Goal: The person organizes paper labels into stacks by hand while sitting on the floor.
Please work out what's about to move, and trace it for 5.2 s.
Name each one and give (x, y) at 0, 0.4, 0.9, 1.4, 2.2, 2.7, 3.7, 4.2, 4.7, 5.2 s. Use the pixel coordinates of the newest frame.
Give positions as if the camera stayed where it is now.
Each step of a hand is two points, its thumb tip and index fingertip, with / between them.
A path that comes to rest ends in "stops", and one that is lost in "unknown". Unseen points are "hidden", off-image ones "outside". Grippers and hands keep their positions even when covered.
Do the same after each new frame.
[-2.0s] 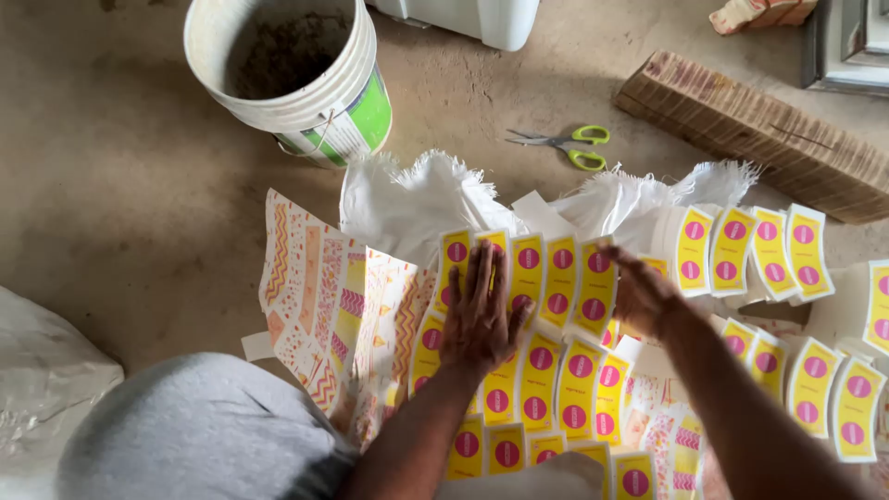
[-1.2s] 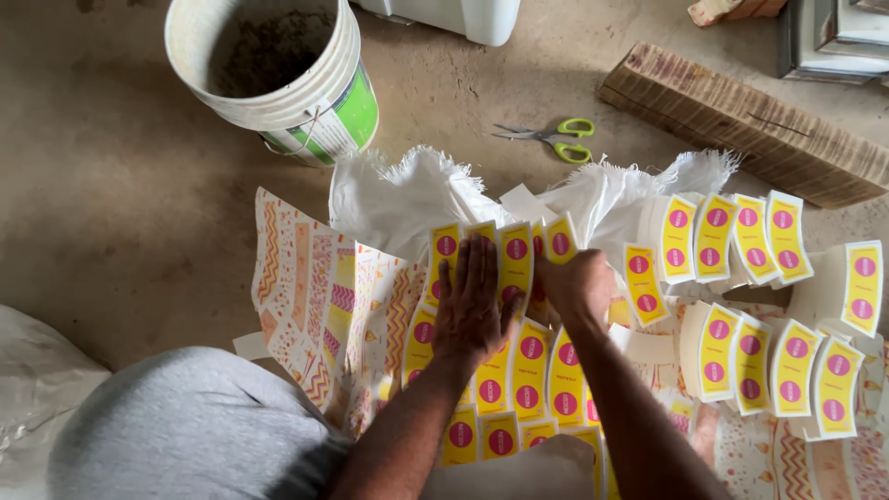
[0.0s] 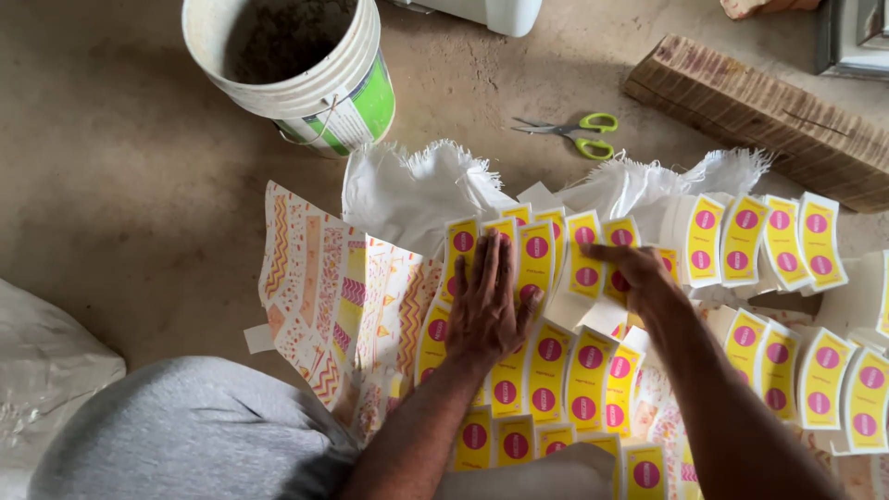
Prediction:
stack of yellow and pink labels: (589, 257) (585, 224) (584, 233) (588, 211) (626, 210) (699, 188) (553, 318) (793, 358) (590, 324) (590, 339)
left hand: (537, 291)/(503, 239) (536, 292)/(507, 239) (526, 180)/(489, 151) (552, 213)/(521, 181) (582, 193)/(536, 186) (624, 165)/(609, 137) (534, 326)/(527, 289) (489, 263)/(494, 250) (506, 332)/(473, 297) (588, 293)/(561, 308)
right hand: (585, 250)/(591, 255) (582, 227)/(592, 202) (583, 245)/(591, 234) (608, 222)/(613, 208) (642, 224)/(644, 213) (717, 222)/(734, 189) (558, 345)/(596, 324) (801, 331)/(807, 300) (645, 334)/(616, 323) (602, 355)/(604, 341)

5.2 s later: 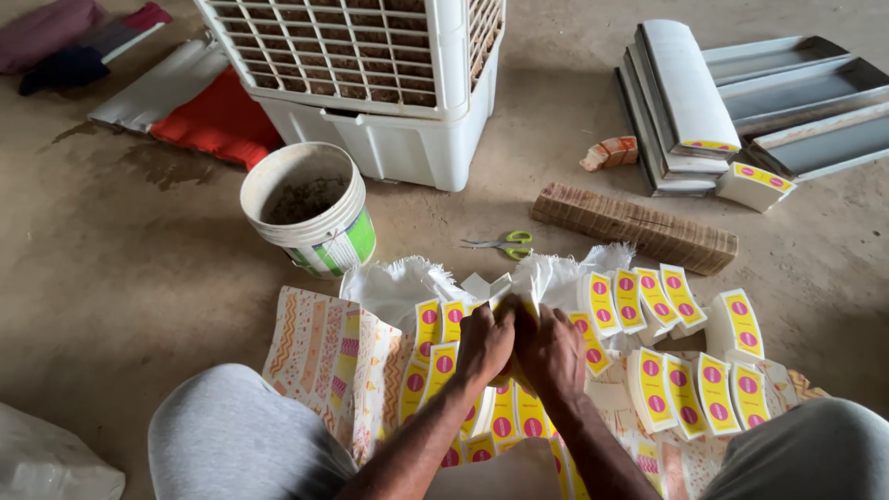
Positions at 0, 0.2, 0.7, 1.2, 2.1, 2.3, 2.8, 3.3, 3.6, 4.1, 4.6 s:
stack of yellow and pink labels: (517, 322) (517, 326) (528, 324) (512, 336) (618, 260) (643, 242) (732, 212) (730, 206) (725, 218) (665, 225) (685, 228)
thin bundle of paper labels: (608, 396) (608, 396) (608, 396) (608, 396) (608, 396) (608, 396) (600, 380) (590, 368) (604, 285) (648, 217) hidden
left hand: (513, 298)/(503, 321) (511, 293)/(493, 319) (465, 283)/(496, 300) (500, 284)/(522, 296) (598, 282)/(587, 278) (617, 267)/(608, 270) (584, 383)/(584, 374) (594, 393)/(592, 392) (598, 298)/(583, 290) (636, 214)/(622, 223) (600, 241)/(594, 255)
right hand: (517, 313)/(520, 310) (523, 308)/(528, 314) (544, 284)/(550, 317) (508, 301)/(523, 309) (643, 231)/(633, 240) (648, 232)/(634, 230) (715, 197)/(711, 198) (713, 192)/(708, 201) (711, 200)/(700, 206) (702, 203)/(650, 207) (709, 198)/(677, 209)

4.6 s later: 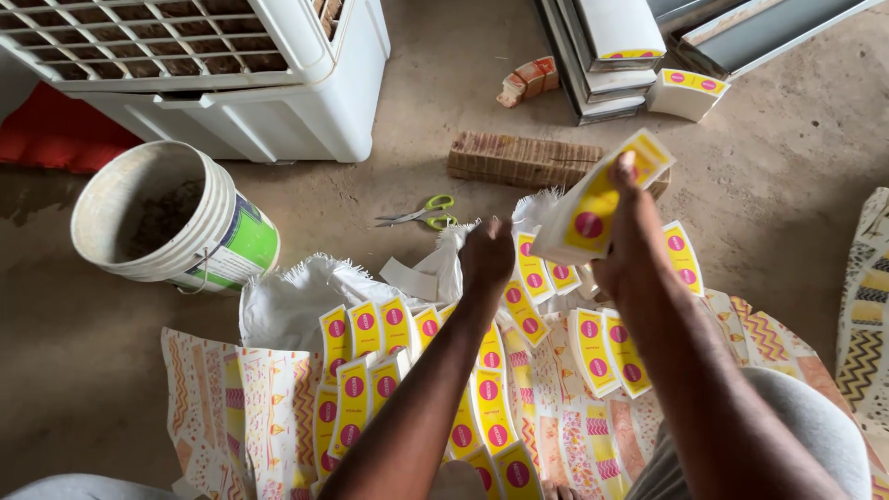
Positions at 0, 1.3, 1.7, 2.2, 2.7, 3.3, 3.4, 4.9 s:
stack of yellow and pink labels: (601, 199) (613, 209) (589, 217) (590, 214) (554, 300) (566, 349) (553, 362) (553, 362)
loose yellow and pink label: (522, 310) (505, 219) (575, 212) hidden hidden hidden hidden hidden
left hand: (512, 222)/(511, 237) (496, 202)/(492, 207) (569, 198)/(552, 191) (578, 215)/(572, 219) (548, 302)/(548, 301) (561, 352)/(559, 348) (559, 341)/(549, 350) (389, 418)/(346, 391)
right hand: (623, 157)/(591, 173) (630, 166)/(603, 179) (629, 170)/(567, 183) (600, 166)/(568, 181) (643, 135)/(646, 165) (684, 116)/(647, 151) (679, 116)/(640, 158) (365, 415)/(410, 374)

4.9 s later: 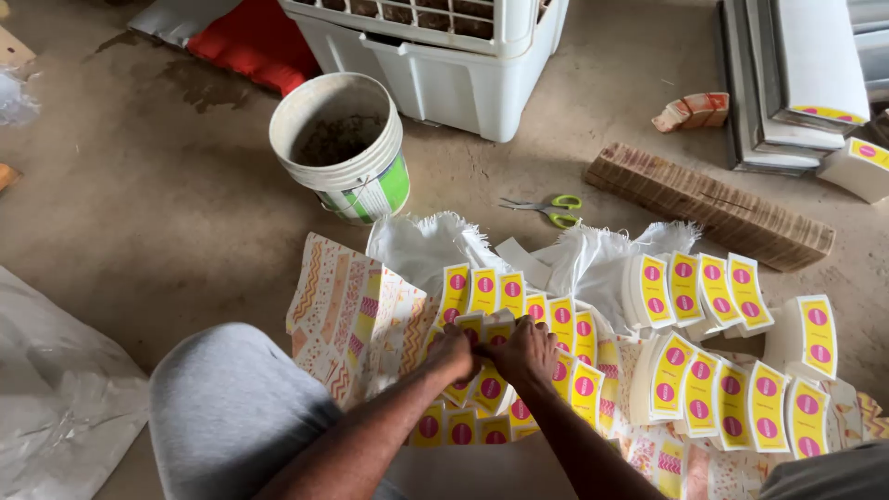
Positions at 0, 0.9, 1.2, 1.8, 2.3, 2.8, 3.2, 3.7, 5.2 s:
stack of yellow and pink labels: (486, 347) (506, 330) (517, 301) (520, 312) (495, 288) (575, 303) (535, 298) (623, 281) outside
left hand: (484, 365)/(447, 330) (502, 320)/(494, 299) (515, 299)/(492, 306) (506, 265)/(481, 280) (467, 248)/(475, 249) (518, 272)/(516, 287) (483, 255)/(516, 269) (586, 282)/(577, 238) outside
right hand: (476, 352)/(521, 332) (516, 332)/(536, 322) (524, 310)/(541, 307) (557, 286)/(556, 324) (503, 286)/(506, 285) (616, 274)/(611, 299) (509, 291)/(555, 272) (606, 324)/(647, 267) outside

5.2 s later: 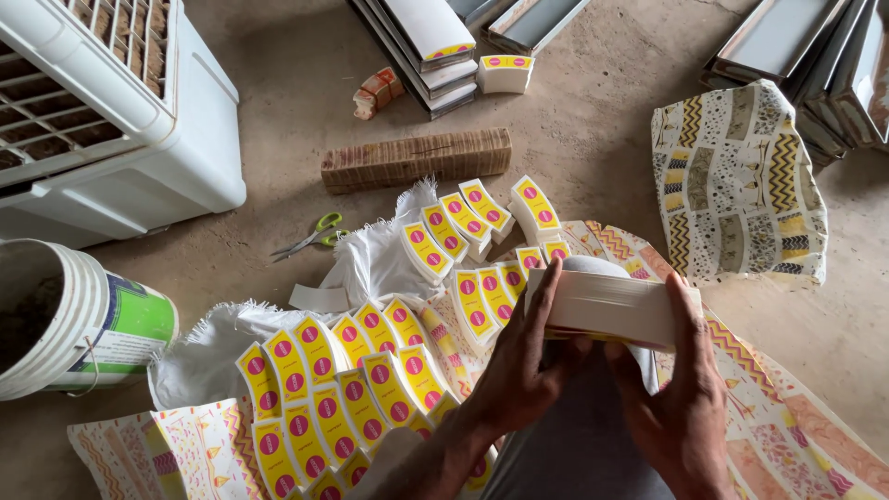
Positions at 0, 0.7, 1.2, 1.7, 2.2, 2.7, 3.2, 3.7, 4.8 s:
stack of yellow and pink labels: (611, 308) (615, 310) (617, 313) (606, 303) (584, 144) (552, 122) (621, 254) (603, 281) (609, 272)
stack of yellow and pink labels: (288, 365) (288, 365) (288, 365) (288, 365) (288, 365) (288, 365) (288, 365) (280, 373) (314, 364)
left hand: (585, 338)/(553, 258) (589, 343)/(571, 263) (591, 343)/(567, 261) (585, 325)/(569, 254) (573, 176)/(538, 143) (538, 147)/(530, 147) (372, 351)/(356, 332) (316, 386)/(299, 366) (316, 387)/(272, 390)
right hand: (615, 345)/(681, 280) (615, 354)/(686, 288) (657, 363)/(741, 297) (627, 337)/(673, 285) (623, 149)/(608, 129) (560, 108)/(533, 115) (619, 239)/(614, 251) (601, 273)/(603, 282) (328, 350)/(360, 352)

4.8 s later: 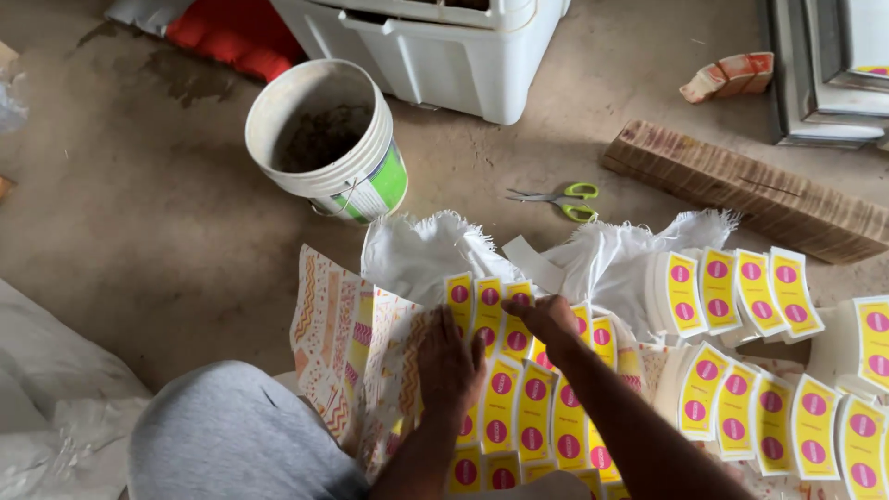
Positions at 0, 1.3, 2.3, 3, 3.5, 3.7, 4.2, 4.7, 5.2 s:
stack of yellow and pink labels: (488, 314) (467, 306) (543, 420) (520, 419) (512, 460) (516, 451) (526, 443) (523, 445) (532, 447)
left hand: (481, 337)/(443, 311) (512, 372)/(435, 306) (549, 408)/(526, 319) (535, 388)/(517, 348) (522, 424)/(515, 377) (524, 421)/(516, 370) (549, 385)/(524, 349) (543, 358)/(522, 356) (536, 345)/(521, 327)
right hand: (503, 308)/(527, 328) (499, 285)/(509, 293) (542, 383)/(567, 347) (542, 390)/(563, 366) (537, 426)/(561, 382) (538, 424)/(581, 375) (553, 398)/(567, 375) (549, 381)/(570, 358) (559, 367)/(567, 361)

